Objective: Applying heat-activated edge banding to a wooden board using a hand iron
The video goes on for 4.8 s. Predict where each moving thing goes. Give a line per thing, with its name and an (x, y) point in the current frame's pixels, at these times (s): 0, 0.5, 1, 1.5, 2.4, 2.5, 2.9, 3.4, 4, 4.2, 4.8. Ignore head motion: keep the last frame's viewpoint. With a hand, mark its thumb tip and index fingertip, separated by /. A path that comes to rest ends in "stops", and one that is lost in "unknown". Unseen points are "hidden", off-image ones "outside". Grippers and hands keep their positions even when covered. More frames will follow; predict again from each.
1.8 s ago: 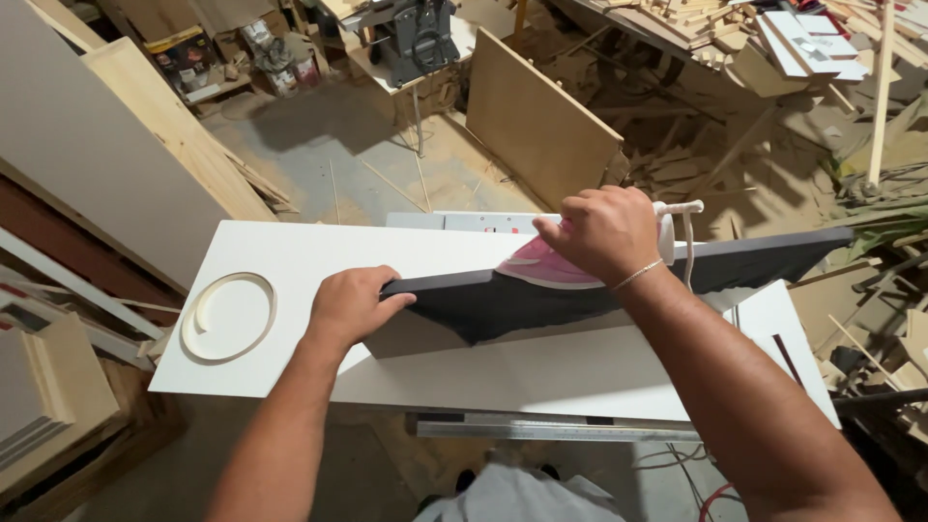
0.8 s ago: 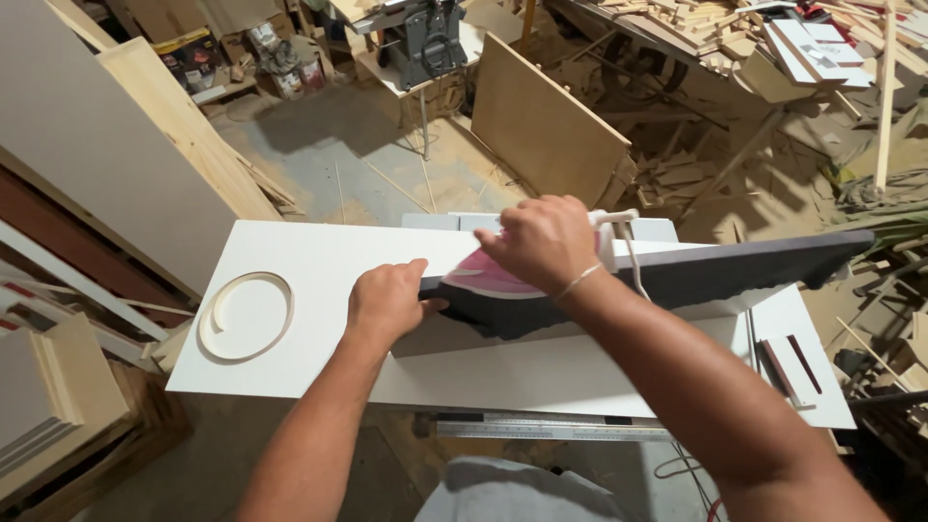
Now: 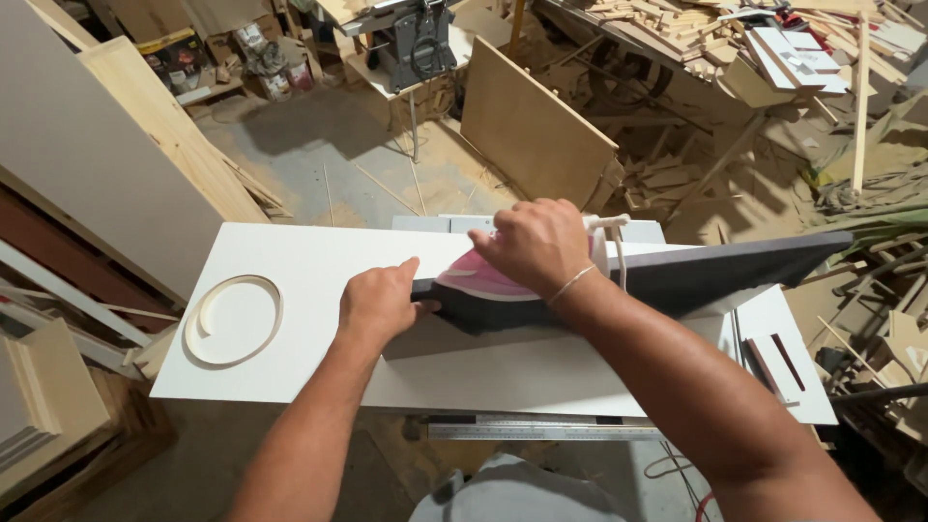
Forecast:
pink and white clothes iron: (515, 270) (533, 265) (536, 274) (681, 252) (832, 235) (827, 235) (751, 247) (605, 261) (494, 279) (503, 279) (641, 265)
dark gray cloth: (632, 281) (635, 282) (636, 286) (608, 291) (594, 295) (595, 295) (600, 296) (615, 299) (625, 288) (630, 288) (613, 305)
long white wooden board: (558, 332) (580, 334) (636, 307) (599, 324) (592, 325) (593, 325) (597, 323) (609, 322) (579, 338) (561, 338) (604, 331)
left hand: (428, 311)/(413, 263) (425, 308)/(413, 260) (430, 311)/(411, 288) (426, 310)/(406, 297) stops
right hand: (472, 237)/(505, 239) (495, 230)/(525, 234) (493, 235)/(522, 240) (648, 212)/(680, 219) (815, 187)/(840, 209) (812, 188)/(838, 213) (729, 211)/(762, 218) (570, 229)/(603, 232) (447, 245)/(478, 246) (456, 245)/(489, 247) (608, 229)/(642, 236)

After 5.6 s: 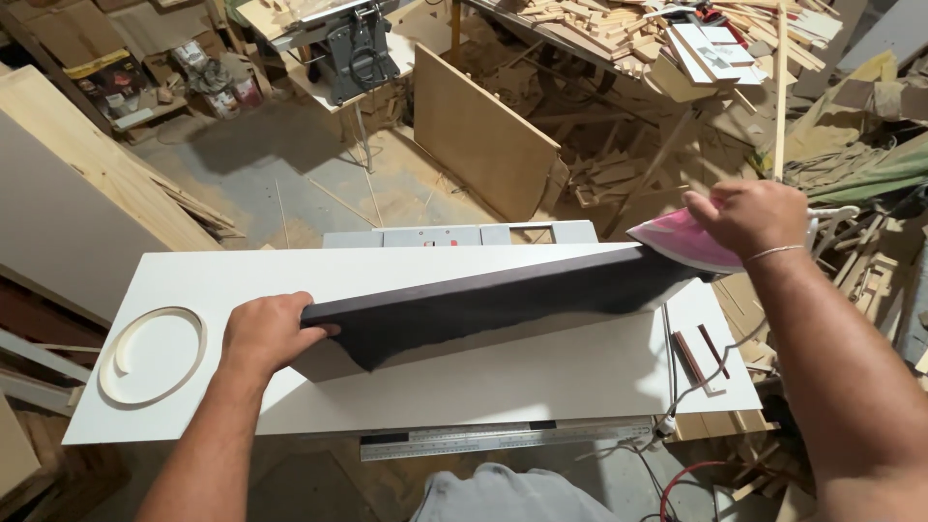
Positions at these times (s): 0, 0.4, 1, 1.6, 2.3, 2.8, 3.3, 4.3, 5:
pink and white clothes iron: (703, 241) (653, 242) (488, 270) (381, 295) (465, 283) (634, 238) (712, 221) (721, 225) (598, 345)
dark gray cloth: (510, 300) (501, 304) (520, 312) (529, 291) (509, 314) (512, 301) (502, 301) (499, 299) (523, 296)
long white wooden board: (508, 335) (501, 335) (472, 346) (468, 344) (502, 336) (510, 334) (500, 332) (501, 330) (521, 325)
left hand: (334, 330)/(301, 319) (334, 329)/(301, 318) (316, 335)/(302, 322) (313, 329)/(300, 325) (322, 329)/(303, 322) stops
right hand: (688, 194)/(716, 217) (627, 197)/(654, 210) (465, 224)/(503, 230) (347, 255)/(384, 252) (428, 251)/(462, 248) (597, 208)/(630, 214) (683, 181)/(708, 194) (707, 185)/(728, 207) (612, 328)/(603, 348)

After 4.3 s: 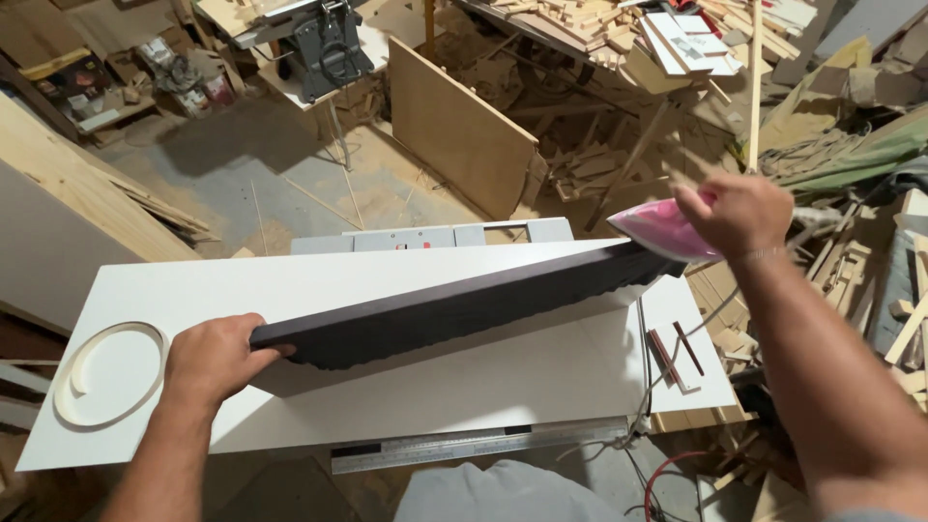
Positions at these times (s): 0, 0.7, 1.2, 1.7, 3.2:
pink and white clothes iron: (682, 231) (567, 351) (572, 357) stops
dark gray cloth: (467, 306) (493, 301) (487, 302) (493, 298) (471, 299)
long white wooden board: (470, 338) (492, 331) (485, 328) (496, 325) (485, 331)
right hand: (674, 184)/(696, 205) (587, 328)/(578, 350) (584, 357)/(575, 357) (735, 232)/(713, 232) (626, 261)/(631, 264)

